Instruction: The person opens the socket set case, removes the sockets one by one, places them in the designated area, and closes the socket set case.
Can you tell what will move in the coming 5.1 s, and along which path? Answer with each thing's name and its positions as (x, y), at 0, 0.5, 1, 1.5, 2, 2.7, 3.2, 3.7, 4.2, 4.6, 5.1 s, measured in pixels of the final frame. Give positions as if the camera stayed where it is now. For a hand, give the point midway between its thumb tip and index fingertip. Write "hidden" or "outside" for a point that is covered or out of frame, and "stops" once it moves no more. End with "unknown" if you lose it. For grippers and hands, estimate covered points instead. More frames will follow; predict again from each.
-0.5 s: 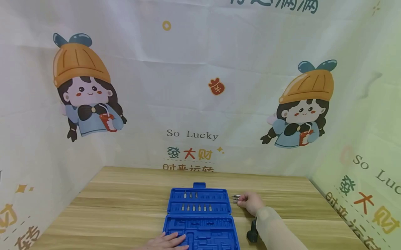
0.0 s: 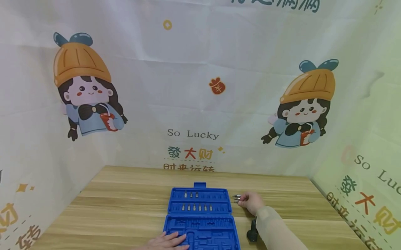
small silver bit socket: (197, 194) (197, 194) (197, 194) (197, 194) (196, 195) (197, 194) (197, 194) (197, 191) (200, 187) (209, 189) (230, 193)
right hand: (233, 197) (234, 196) (224, 185) (199, 186) (192, 190) (192, 190) (192, 189) (193, 186) (195, 184) (205, 185) (225, 189)

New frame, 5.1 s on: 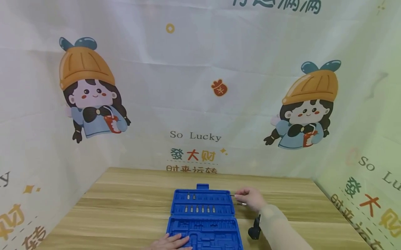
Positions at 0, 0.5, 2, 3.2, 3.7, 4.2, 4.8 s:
small silver bit socket: (233, 195) (241, 206) stops
right hand: (228, 191) (237, 200) (230, 193) (189, 192) stops

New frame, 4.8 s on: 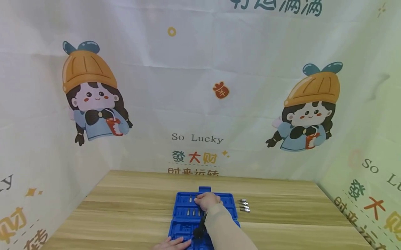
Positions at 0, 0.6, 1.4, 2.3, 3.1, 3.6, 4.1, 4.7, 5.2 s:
small silver bit socket: (196, 199) (196, 198) (207, 194) (244, 205) (245, 212) stops
right hand: (191, 193) (192, 192) (202, 191) (239, 201) (240, 207) (239, 204) (213, 191) (194, 193) (188, 193)

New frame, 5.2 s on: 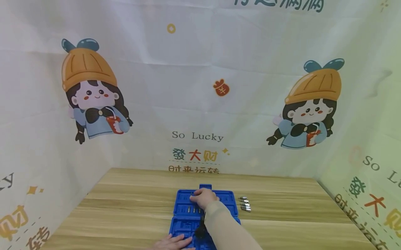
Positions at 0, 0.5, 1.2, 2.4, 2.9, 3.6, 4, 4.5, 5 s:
small silver bit socket: (191, 198) (191, 198) (192, 197) (203, 191) (228, 192) (250, 212) (248, 212) (246, 212) hidden
left hand: (188, 247) (187, 242) (187, 242) (189, 247) (186, 235) (187, 229) stops
right hand: (188, 190) (187, 192) (187, 192) (198, 186) (221, 189) (244, 208) (242, 208) (241, 207) (229, 195)

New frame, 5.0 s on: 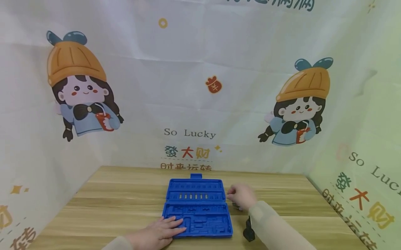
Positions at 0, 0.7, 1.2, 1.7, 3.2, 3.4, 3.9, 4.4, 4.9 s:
small silver bit socket: (207, 197) (207, 197) (205, 197) (206, 197) (218, 191) (224, 193) (238, 200) (242, 210) (241, 211)
right hand: (220, 192) (202, 189) (201, 191) (201, 192) (211, 187) (217, 187) (232, 196) (235, 205) (236, 206)

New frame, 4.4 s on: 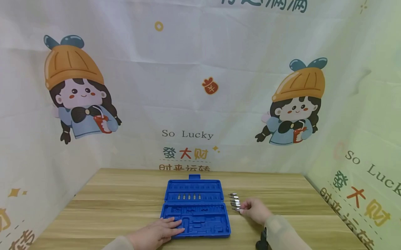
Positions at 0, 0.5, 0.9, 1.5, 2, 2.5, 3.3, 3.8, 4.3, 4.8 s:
small silver bit socket: (200, 197) (200, 197) (200, 197) (200, 197) (198, 197) (198, 198) (200, 196) (199, 194) (201, 190) (218, 188)
right hand: (234, 205) (234, 206) (234, 205) (207, 185) (193, 189) (195, 192) (195, 192) (194, 190) (196, 186) (211, 186)

